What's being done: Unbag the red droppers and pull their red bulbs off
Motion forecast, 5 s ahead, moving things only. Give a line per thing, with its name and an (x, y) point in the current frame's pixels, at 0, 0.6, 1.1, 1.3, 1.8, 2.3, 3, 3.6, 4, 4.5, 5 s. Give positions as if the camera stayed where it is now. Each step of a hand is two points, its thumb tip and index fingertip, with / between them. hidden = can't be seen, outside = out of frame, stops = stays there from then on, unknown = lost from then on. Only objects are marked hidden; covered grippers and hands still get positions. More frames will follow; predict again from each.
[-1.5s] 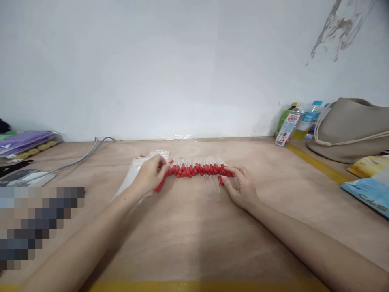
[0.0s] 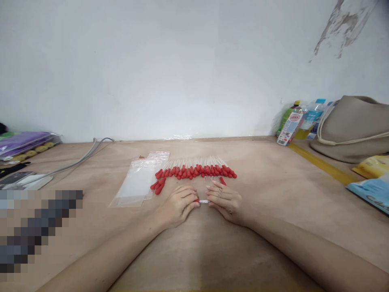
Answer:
red dropper bulb: (197, 201) (158, 169) (150, 183) (151, 184) (151, 184) (151, 184) (151, 184) (151, 184) (151, 184) (151, 184) hidden
clear dropper tube: (206, 201) (211, 181) (205, 184) hidden hidden hidden hidden hidden hidden hidden hidden
red dropper bulb: hidden hidden hidden hidden (159, 173) (159, 175) (198, 194) (199, 199) (199, 201) (199, 202) (152, 167)
clear dropper tube: hidden hidden hidden hidden hidden hidden (209, 195) (205, 199) (206, 202) (210, 203) (212, 181)
left hand: (198, 204)/(201, 204) (160, 172)/(163, 168) (157, 174)/(151, 175) (158, 172)/(153, 175) (157, 173)/(154, 179) (157, 171)/(154, 176) (191, 195)/(192, 193) (201, 201)/(203, 200) (200, 204)/(204, 204) (199, 205)/(203, 204) (162, 164)/(165, 164)
right hand: (212, 205)/(205, 201) (219, 186)/(212, 180) (207, 188)/(207, 194) (201, 191)/(206, 196) (195, 201)/(204, 194) (197, 200)/(200, 184) (209, 198)/(206, 189) (207, 201)/(204, 201) (209, 204)/(202, 203) (218, 205)/(206, 202) (222, 188)/(215, 182)

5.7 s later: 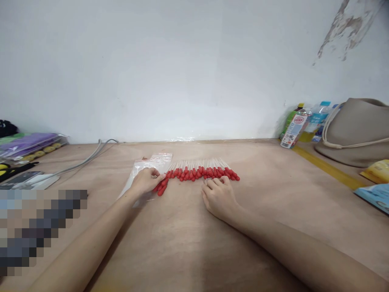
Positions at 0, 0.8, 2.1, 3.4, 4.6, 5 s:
red dropper bulb: hidden (164, 176) (201, 199) (195, 201) (153, 177) hidden
clear dropper tube: hidden hidden (208, 200) (210, 201) (203, 188) hidden
left hand: (164, 176)/(159, 178) (162, 173)/(158, 182) (203, 203)/(205, 198) (195, 200)/(197, 205) (162, 170)/(159, 171) (167, 172)/(163, 176)
right hand: (204, 191)/(206, 192) (200, 194)/(205, 187) (211, 201)/(208, 200) (223, 205)/(212, 200) (194, 198)/(203, 193) (200, 189)/(204, 190)

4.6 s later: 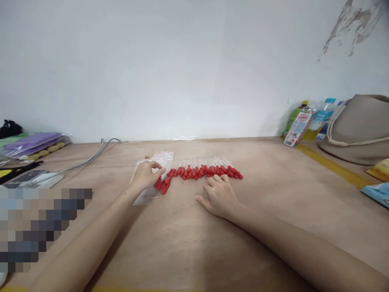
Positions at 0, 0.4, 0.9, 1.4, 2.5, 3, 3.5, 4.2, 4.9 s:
red dropper bulb: (171, 173) (171, 173) (179, 165) (200, 195) (203, 204) (201, 207) (196, 200) (155, 163) (155, 176)
clear dropper tube: hidden hidden hidden (211, 196) (210, 204) (211, 207) (216, 201) (205, 183) (205, 192)
left hand: (164, 169)/(161, 170) (170, 171)/(166, 174) (174, 168)/(174, 170) (194, 196)/(196, 195) (203, 206)/(206, 205) (202, 208)/(205, 209) (196, 203)/(199, 206) (159, 167)/(154, 163) (165, 174)/(161, 176)
right hand: (197, 196)/(206, 191) (202, 187)/(207, 189) (223, 191)/(223, 173) (215, 197)/(211, 193) (216, 206)/(210, 205) (224, 209)/(212, 205) (232, 205)/(218, 200) (206, 183)/(205, 186) (192, 202)/(200, 192)

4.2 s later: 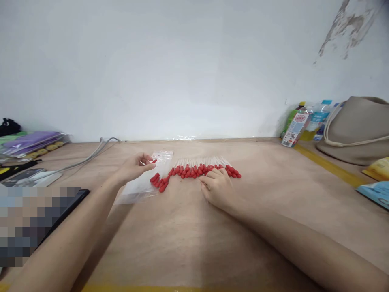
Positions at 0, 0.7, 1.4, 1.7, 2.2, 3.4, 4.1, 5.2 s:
red dropper bulb: (153, 161) (153, 174) hidden hidden hidden hidden hidden hidden
clear dropper tube: (202, 182) (203, 191) hidden hidden hidden hidden hidden hidden
red dropper bulb: hidden hidden (171, 167) (183, 171) (199, 191) (203, 200) (190, 180) (151, 170)
clear dropper tube: hidden hidden hidden hidden (210, 192) (210, 200) (224, 174) (218, 189)
left hand: (157, 165)/(153, 162) (163, 173)/(159, 175) (170, 166)/(165, 170) (183, 174)/(181, 175) (193, 195)/(194, 194) (204, 201)/(204, 202) (186, 181)/(191, 179) (162, 168)/(157, 171)
right hand: (204, 182)/(202, 185) (190, 201)/(198, 191) (223, 188)/(221, 189) (221, 189)/(221, 171) (214, 197)/(208, 187) (217, 202)/(208, 198) (231, 181)/(226, 173) (218, 187)/(220, 186)

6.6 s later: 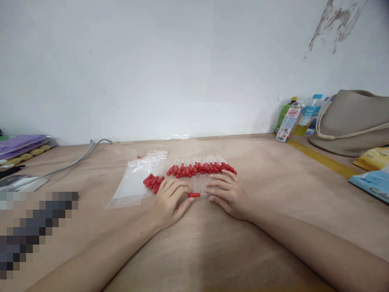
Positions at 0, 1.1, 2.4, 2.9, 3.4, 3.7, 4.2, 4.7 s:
red dropper bulb: (194, 195) (197, 204) (144, 171) (148, 174) hidden hidden hidden hidden
clear dropper tube: (206, 195) (204, 204) (213, 179) (195, 187) hidden hidden hidden hidden
red dropper bulb: hidden hidden hidden hidden hidden (180, 168) (191, 197) (197, 200)
left hand: (192, 199)/(191, 192) (197, 205)/(198, 207) (149, 169)/(145, 175) (153, 168)/(150, 170) (187, 166)/(179, 169) (180, 162)/(176, 168) (186, 199)/(186, 197) (197, 205)/(200, 200)
right hand: (210, 198)/(205, 193) (212, 206)/(206, 203) (221, 182)/(217, 181) (192, 191)/(191, 186) (186, 202)/(191, 189) (193, 192)/(195, 180) (211, 203)/(205, 186) (205, 203)/(202, 200)

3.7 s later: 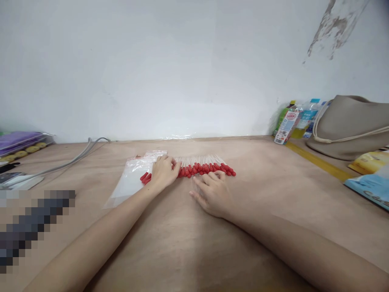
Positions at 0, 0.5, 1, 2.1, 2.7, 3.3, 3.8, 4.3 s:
red dropper bulb: (179, 168) (190, 197) (196, 201) (186, 196) (142, 167) (149, 175) hidden hidden
clear dropper tube: hidden (207, 198) (202, 202) (218, 181) (217, 187) (216, 190) hidden hidden
red dropper bulb: hidden (169, 171) (169, 171) (169, 171) (169, 171) (169, 171) (171, 169) (187, 192)
clear dropper tube: hidden hidden hidden hidden hidden hidden (174, 160) (202, 182)
left hand: (180, 162)/(175, 168) (186, 199)/(185, 198) (196, 205)/(199, 200) (184, 197)/(189, 195) (144, 169)/(137, 168) (156, 170)/(153, 171) (171, 166)/(167, 170) (180, 196)/(181, 194)
right hand: (193, 193)/(194, 181) (210, 204)/(205, 187) (205, 203)/(201, 201) (226, 185)/(221, 182) (219, 183)/(217, 183) (214, 189)/(216, 183) (223, 180)/(221, 180) (213, 199)/(210, 177)

